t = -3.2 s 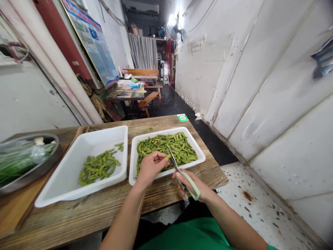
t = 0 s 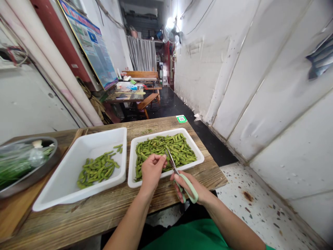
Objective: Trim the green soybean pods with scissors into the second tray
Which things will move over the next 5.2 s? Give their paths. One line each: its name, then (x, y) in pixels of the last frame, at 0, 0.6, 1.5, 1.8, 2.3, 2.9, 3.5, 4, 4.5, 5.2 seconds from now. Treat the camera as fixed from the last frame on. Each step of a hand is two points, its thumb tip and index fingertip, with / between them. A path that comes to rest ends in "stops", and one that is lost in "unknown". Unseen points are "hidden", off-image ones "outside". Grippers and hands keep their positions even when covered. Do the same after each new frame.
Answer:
green soybean pod: hidden hidden (161, 160) (164, 162) (157, 157) (168, 161) hidden hidden hidden hidden
green soybean pod: hidden hidden hidden hidden hidden hidden hidden hidden (166, 159) (161, 153)
left hand: (166, 156)/(164, 160) (114, 154)/(105, 150) (160, 163)/(163, 159) (166, 163)/(169, 162) (163, 158)/(162, 157) (169, 159)/(165, 161) (118, 154)/(111, 150) (145, 158)/(148, 158) (163, 160)/(164, 159) (160, 154)/(157, 155)

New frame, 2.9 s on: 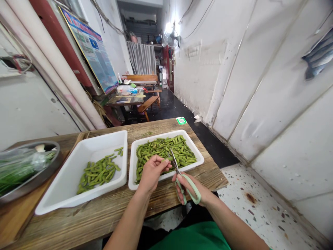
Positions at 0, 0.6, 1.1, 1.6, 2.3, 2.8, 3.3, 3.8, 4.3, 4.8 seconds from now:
green soybean pod: hidden hidden hidden (166, 161) (161, 155) (162, 159) (165, 163) hidden hidden hidden
left hand: (169, 160)/(165, 162) (119, 157)/(112, 153) (145, 160)/(148, 160) (163, 162)/(164, 161) (160, 156)/(157, 157) (164, 160)/(167, 163) (167, 162)/(169, 170) (122, 156)/(115, 152) (158, 160)/(159, 160) (160, 159)/(161, 158)

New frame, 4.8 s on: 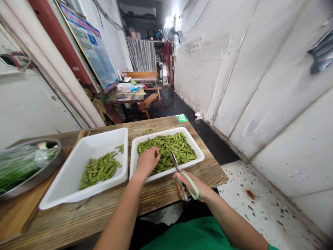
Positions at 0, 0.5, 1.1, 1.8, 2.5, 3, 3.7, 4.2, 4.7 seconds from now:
green soybean pod: (157, 152) (164, 158) (166, 161) (167, 159) hidden hidden hidden hidden hidden
green soybean pod: hidden hidden hidden hidden hidden (162, 150) (164, 158) (163, 155) (161, 155)
left hand: (160, 156)/(161, 155) (168, 157)/(166, 158) (170, 159)/(166, 159) (170, 157)/(165, 160) (124, 153)/(119, 146) (164, 153)/(165, 150) (166, 158)/(168, 158) (166, 157)/(165, 155) (163, 152)/(160, 152)
right hand: (176, 174)/(176, 180) (176, 174)/(178, 180) (175, 174)/(178, 180) (176, 174)/(176, 180) (181, 168)/(173, 175) (178, 170)/(173, 175) (175, 174)/(176, 179) stops

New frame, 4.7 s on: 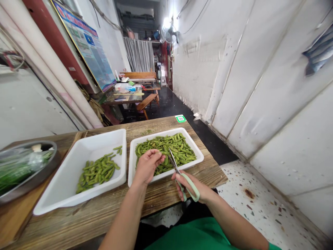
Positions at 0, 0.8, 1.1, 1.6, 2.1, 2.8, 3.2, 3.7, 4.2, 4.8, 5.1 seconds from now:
green soybean pod: (161, 156) (167, 162) (135, 155) hidden hidden hidden hidden hidden hidden hidden hidden
green soybean pod: hidden hidden hidden hidden (165, 162) (162, 158) (165, 160) (165, 160) (121, 152) hidden hidden
left hand: (163, 153)/(159, 153) (169, 158)/(164, 162) (139, 154)/(136, 154) (168, 161)/(166, 164) (168, 162)/(170, 162) (167, 155)/(164, 157) (168, 157)/(166, 160) (167, 157)/(163, 161) (127, 154)/(123, 153) (160, 156)/(163, 156) (162, 154)/(165, 153)

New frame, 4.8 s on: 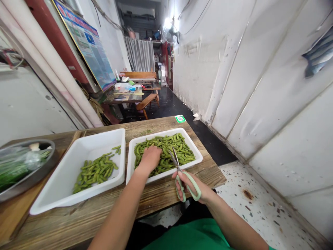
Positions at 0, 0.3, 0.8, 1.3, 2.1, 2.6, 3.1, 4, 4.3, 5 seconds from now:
green soybean pod: hidden hidden (166, 159) (168, 160) (154, 150) (167, 161) (121, 153) hidden hidden hidden
left hand: (159, 156)/(161, 157) (161, 154)/(164, 154) (166, 163)/(168, 164) (170, 160)/(172, 164) (162, 152)/(159, 150) (169, 158)/(166, 160) (128, 153)/(126, 151) (164, 153)/(164, 153) (165, 159)/(165, 159) (168, 154)/(166, 154)

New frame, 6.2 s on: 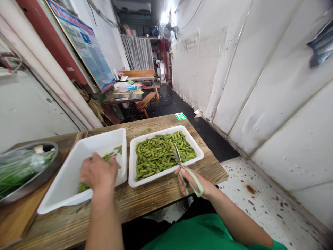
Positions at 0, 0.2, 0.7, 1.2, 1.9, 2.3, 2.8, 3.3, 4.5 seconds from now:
green soybean pod: hidden hidden (160, 152) (168, 158) (166, 155) (168, 158) hidden hidden hidden
left hand: (117, 154)/(106, 152) (148, 154)/(147, 152) (164, 153)/(164, 155) (171, 156)/(171, 162) (169, 154)/(167, 155) (173, 156)/(170, 158) (132, 152)/(131, 150) (156, 155)/(157, 157) (160, 149)/(159, 150)
right hand: (181, 169)/(177, 173) (181, 168)/(177, 174) (180, 170)/(177, 174) (177, 175)/(180, 178) (178, 171)/(174, 176) (179, 169)/(175, 176) (181, 168)/(174, 176) (179, 169)/(174, 175) (180, 171)/(173, 177)

